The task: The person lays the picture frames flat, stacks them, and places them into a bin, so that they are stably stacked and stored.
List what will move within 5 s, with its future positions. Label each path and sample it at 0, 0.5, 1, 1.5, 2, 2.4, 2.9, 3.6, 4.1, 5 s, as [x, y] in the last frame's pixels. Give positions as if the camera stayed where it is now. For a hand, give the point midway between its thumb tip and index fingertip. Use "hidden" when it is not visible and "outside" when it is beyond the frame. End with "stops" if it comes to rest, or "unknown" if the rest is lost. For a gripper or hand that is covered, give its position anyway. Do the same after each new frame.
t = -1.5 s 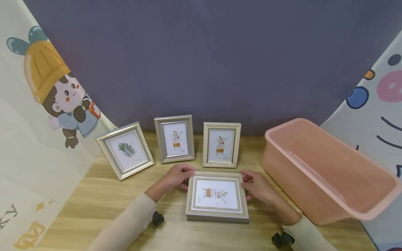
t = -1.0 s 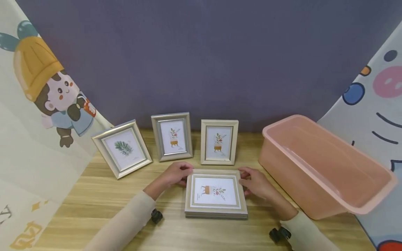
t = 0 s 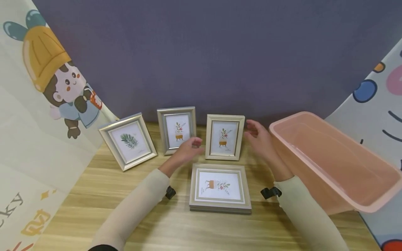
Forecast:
cream picture frame with flower print: [224, 137] [224, 137] [224, 138] [224, 139] [225, 137] [227, 133] [227, 131] [222, 132] [216, 136] [214, 140]
left hand: [205, 145] [208, 141] [209, 140] [209, 140] [210, 138] [210, 134] [210, 129] [210, 123] [213, 122] [215, 126]
right hand: [249, 126] [247, 119] [245, 121] [245, 122] [246, 120] [250, 117] [253, 119] [250, 134] [244, 149] [243, 140]

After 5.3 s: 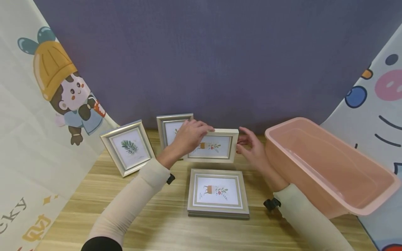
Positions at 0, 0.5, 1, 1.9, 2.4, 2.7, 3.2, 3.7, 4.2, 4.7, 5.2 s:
cream picture frame with flower print: [211, 146] [211, 147] [211, 147] [217, 147] [217, 150] [216, 151] [215, 154] [214, 154] [215, 151] stops
left hand: [213, 131] [214, 132] [213, 134] [200, 133] [197, 134] [195, 132] [193, 130] [193, 130] [193, 130] [193, 133] [193, 137]
right hand: [240, 137] [238, 137] [237, 139] [246, 141] stops

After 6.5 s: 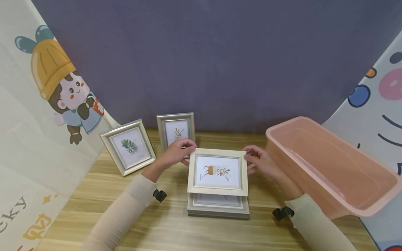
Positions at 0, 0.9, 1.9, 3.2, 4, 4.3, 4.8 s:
cream picture frame with flower print: [217, 172] [218, 182] [218, 187] stops
left hand: [198, 149] [199, 162] [197, 167] [179, 147] [161, 134] [161, 134] [162, 138]
right hand: [245, 155] [243, 166] [241, 171] [234, 154] [221, 135] [216, 127] [205, 119]

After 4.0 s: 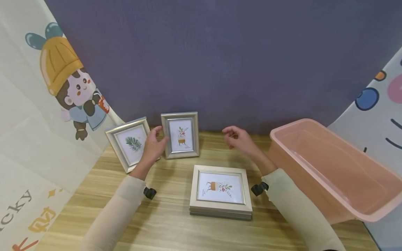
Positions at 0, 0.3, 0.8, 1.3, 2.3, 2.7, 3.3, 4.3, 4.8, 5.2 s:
silver picture frame with flower print: [181, 135] [181, 135] [181, 135] [181, 135] [180, 136] [181, 134] [186, 132] [197, 131] [201, 132] [205, 134]
left hand: [165, 132] [165, 133] [166, 137] [165, 140] [163, 144] [163, 142] [168, 135] [181, 126] [187, 124] [193, 125]
right hand: [225, 135] [220, 127] [209, 119] [200, 116] [198, 118] [199, 117] [207, 116] [225, 129] [230, 136] [232, 144]

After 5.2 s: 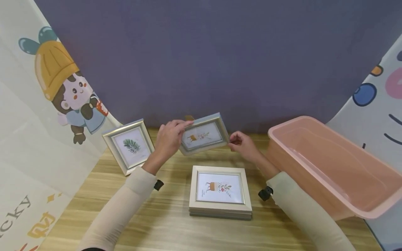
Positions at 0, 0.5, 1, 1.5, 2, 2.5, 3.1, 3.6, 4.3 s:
silver picture frame with flower print: [202, 135] [203, 142] [203, 143] [204, 144] [206, 145] [206, 145] [207, 143] [209, 144] [210, 146]
left hand: [190, 125] [196, 128] [195, 129] [197, 131] [198, 131] [199, 131] [197, 131] [188, 130] [189, 126]

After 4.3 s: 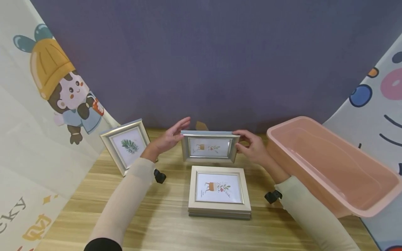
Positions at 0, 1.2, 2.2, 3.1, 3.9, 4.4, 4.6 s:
silver picture frame with flower print: [209, 146] [208, 149] [209, 147] [212, 147] [217, 142] [216, 151] [217, 157]
left hand: [188, 126] [190, 129] [190, 127] [189, 135] [192, 129] [194, 131] [194, 137]
right hand: [236, 140] [235, 143] [235, 142] [238, 141] [246, 133] [246, 135] [245, 140]

